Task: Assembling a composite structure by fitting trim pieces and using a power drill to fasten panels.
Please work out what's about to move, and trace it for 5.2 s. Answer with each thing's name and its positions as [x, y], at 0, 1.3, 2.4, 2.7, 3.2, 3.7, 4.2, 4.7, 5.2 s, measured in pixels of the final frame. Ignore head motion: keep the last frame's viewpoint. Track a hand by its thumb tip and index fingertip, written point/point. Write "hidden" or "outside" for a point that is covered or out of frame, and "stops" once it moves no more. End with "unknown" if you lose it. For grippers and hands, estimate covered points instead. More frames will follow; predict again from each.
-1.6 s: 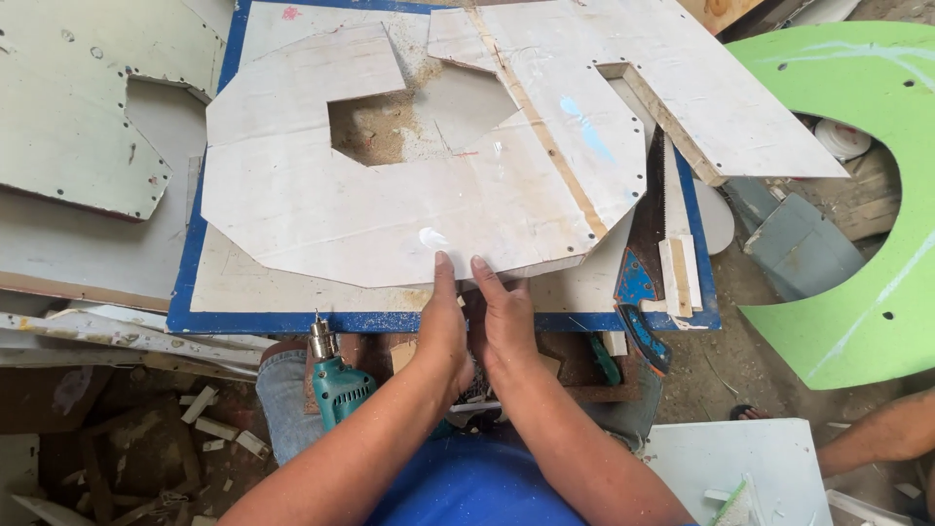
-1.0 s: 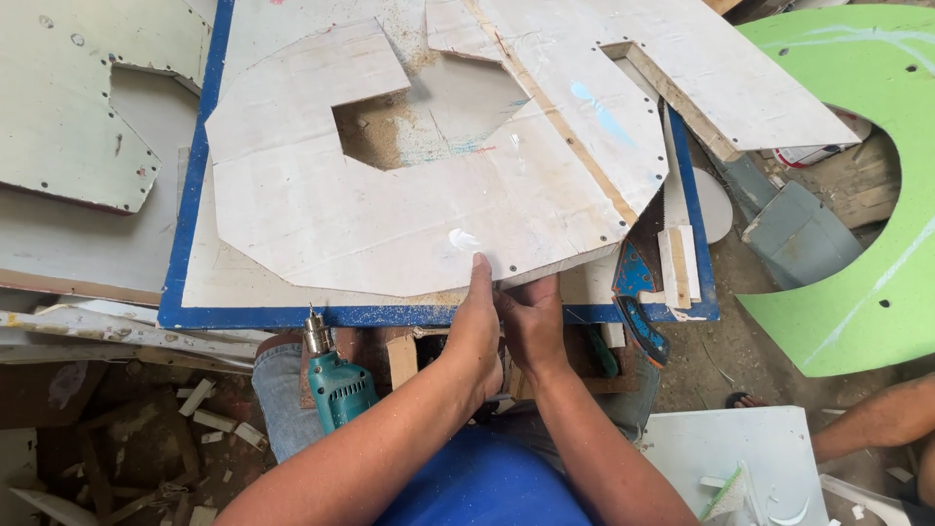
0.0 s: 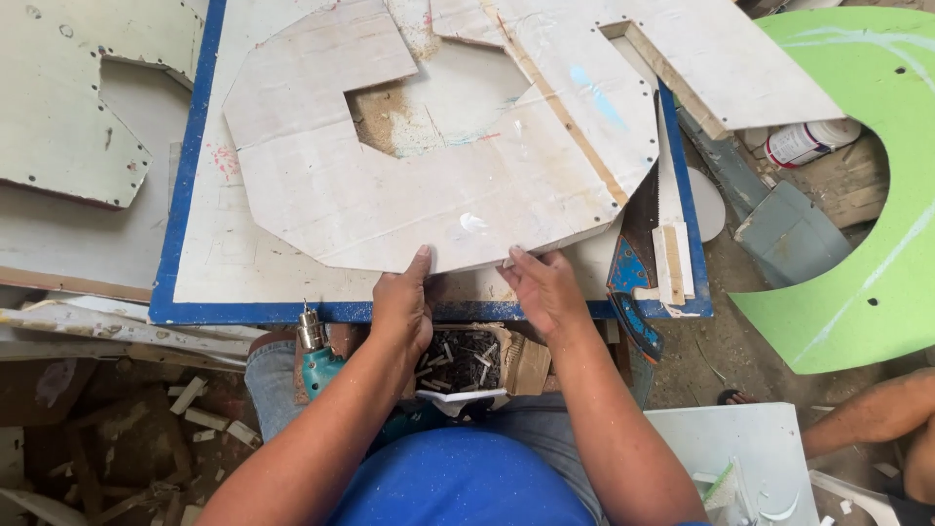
white letter-shaped plywood panel: [514, 152] [512, 165] [513, 167] [512, 168] [509, 171] stops
left hand: [426, 244]/[416, 260] [447, 282]/[435, 280] [448, 271]/[437, 278] [442, 273]/[431, 282] [429, 277]/[424, 284] [443, 284]/[425, 283] [438, 284]/[423, 286] [434, 304]/[438, 279] [457, 299]/[467, 258]
right hand: [513, 259]/[523, 239] [527, 251]/[528, 259] [527, 252]/[530, 254] [524, 251]/[532, 258] [523, 253]/[528, 268] [524, 253]/[528, 268] [521, 257]/[519, 281] [523, 264]/[531, 286] [517, 266]/[504, 245]

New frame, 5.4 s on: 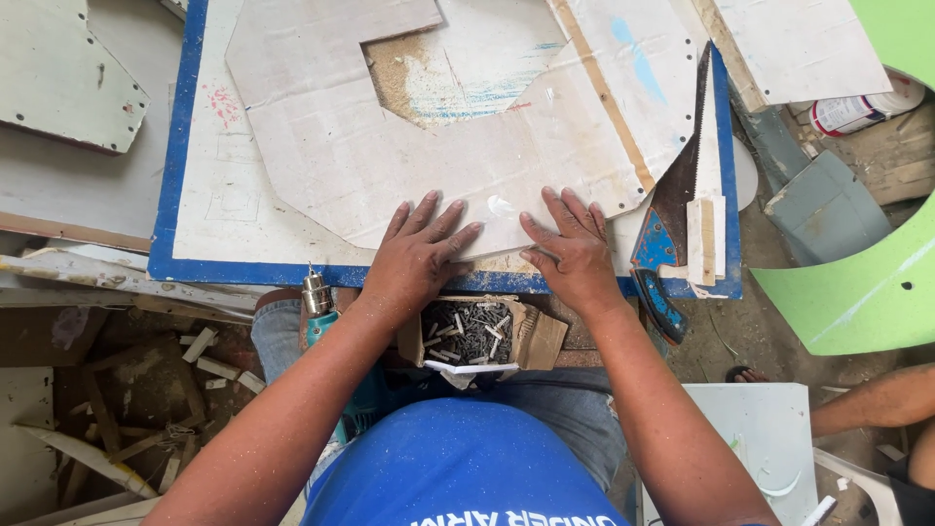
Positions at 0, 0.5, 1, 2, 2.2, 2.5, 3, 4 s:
left hand: [471, 270]/[481, 226] [469, 271]/[481, 227] [469, 271]/[480, 228] [445, 264]/[439, 239] [444, 250]/[442, 241] [445, 248]/[440, 242] [444, 246]/[439, 242] [437, 250]/[447, 228]

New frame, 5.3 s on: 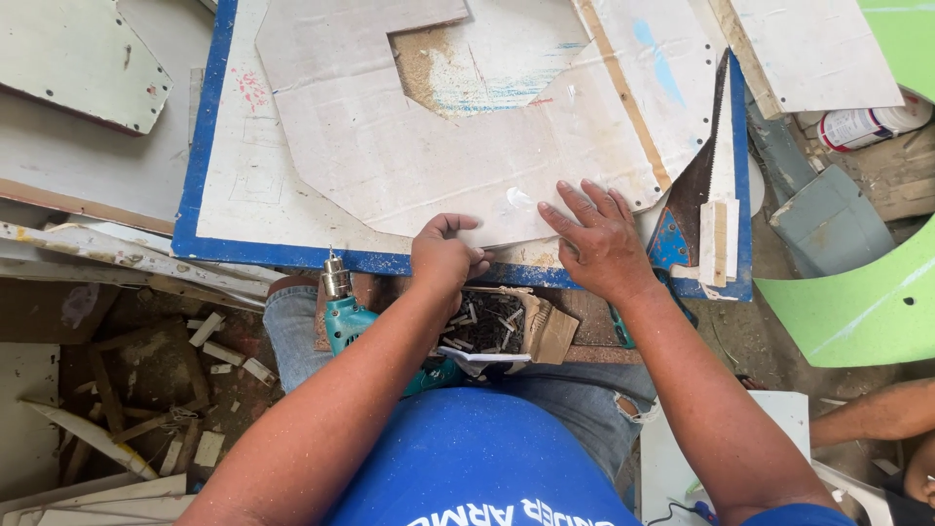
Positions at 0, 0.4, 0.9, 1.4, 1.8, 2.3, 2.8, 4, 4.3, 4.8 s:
left hand: [477, 250]/[474, 226] [476, 248]/[474, 225] [476, 248]/[474, 224] [456, 259]/[455, 229] [483, 270]/[496, 206] [478, 266]/[503, 210] [476, 267]/[504, 214] [469, 256]/[459, 244] [468, 258]/[465, 238] [468, 239]/[462, 232]
right hand: [572, 242]/[538, 211] [560, 244]/[535, 213] [559, 243]/[534, 212] [549, 248]/[535, 213] [543, 250]/[535, 213] [532, 250]/[537, 210] [529, 254]/[536, 212] [533, 246]/[536, 214] stops

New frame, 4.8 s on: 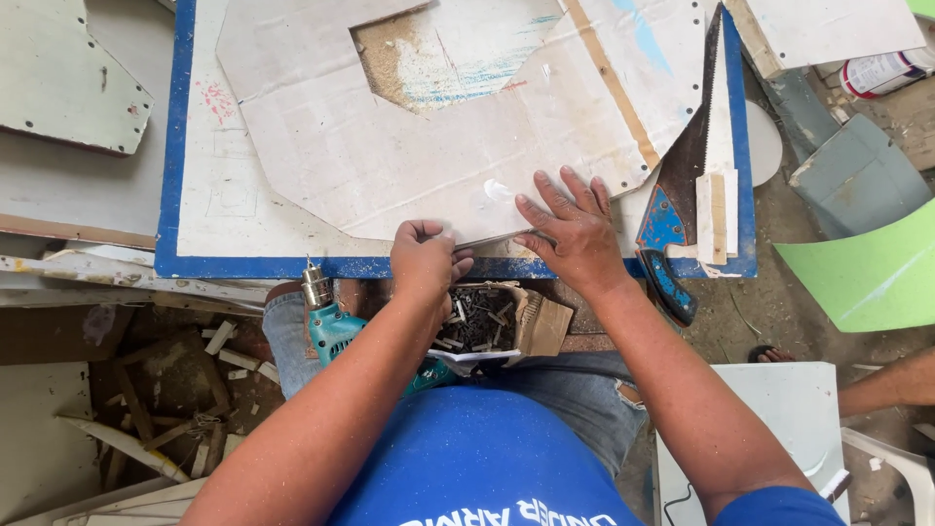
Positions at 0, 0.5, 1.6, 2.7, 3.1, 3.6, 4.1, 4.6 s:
left hand: [445, 238]/[439, 230] [443, 235]/[439, 233] [445, 235]/[440, 235] [446, 237]/[441, 238] [443, 237]/[442, 238] [459, 265]/[452, 229] [475, 250]/[493, 209] [473, 254]/[492, 210]

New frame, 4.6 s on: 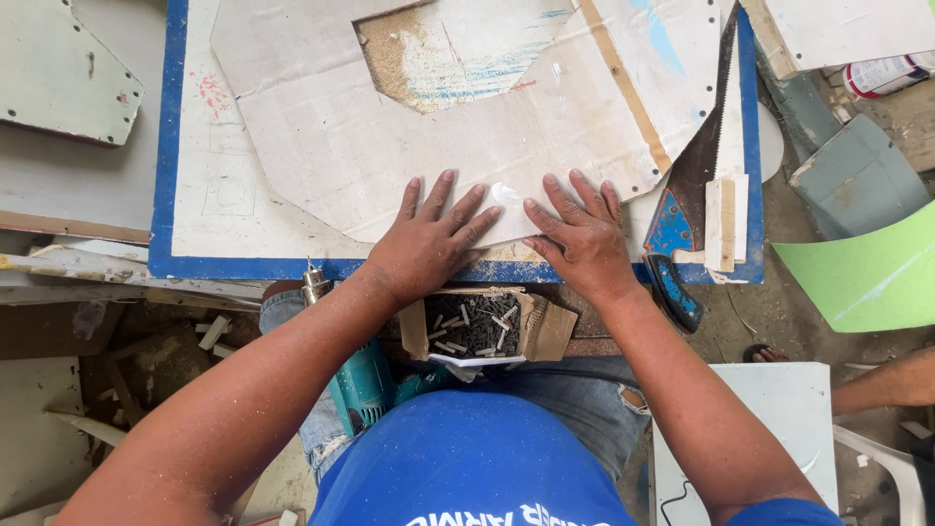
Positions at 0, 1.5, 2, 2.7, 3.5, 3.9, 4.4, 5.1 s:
white letter-shaped plywood panel: [536, 114] [538, 112] [536, 114] [538, 114] [544, 95] stops
left hand: [478, 256]/[498, 212] [465, 257]/[459, 211] [446, 247]/[434, 250] [455, 234]/[447, 241] [452, 219]/[445, 230] stops
right hand: [525, 239]/[523, 207] [523, 242]/[525, 207] [522, 243]/[523, 208] [526, 242]/[527, 206] [596, 194]/[541, 184] [561, 189]/[530, 195] [555, 190]/[536, 189] [561, 186]/[535, 189]

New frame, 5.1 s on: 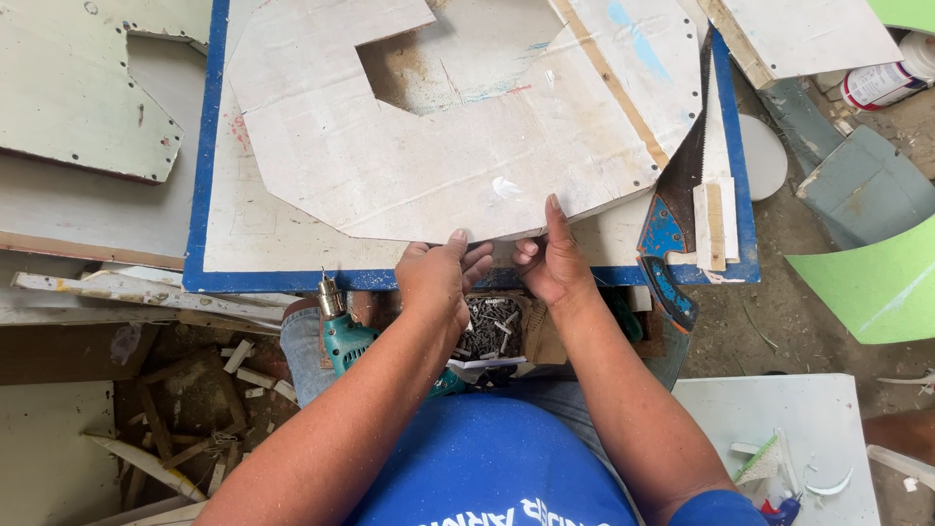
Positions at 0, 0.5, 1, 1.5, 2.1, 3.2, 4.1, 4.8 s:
left hand: [456, 229]/[450, 239] [456, 231]/[450, 240] [458, 232]/[451, 244] [463, 233]/[455, 247] [467, 237]/[463, 253] [452, 240]/[448, 253] [384, 280]/[352, 264] [484, 264]/[496, 260]
right hand: [550, 196]/[528, 201] [546, 196]/[527, 203] [548, 197]/[527, 204] [548, 200]/[531, 205] [552, 200]/[533, 207] [546, 246]/[519, 233] [550, 254]/[517, 238] [529, 264]/[504, 255]

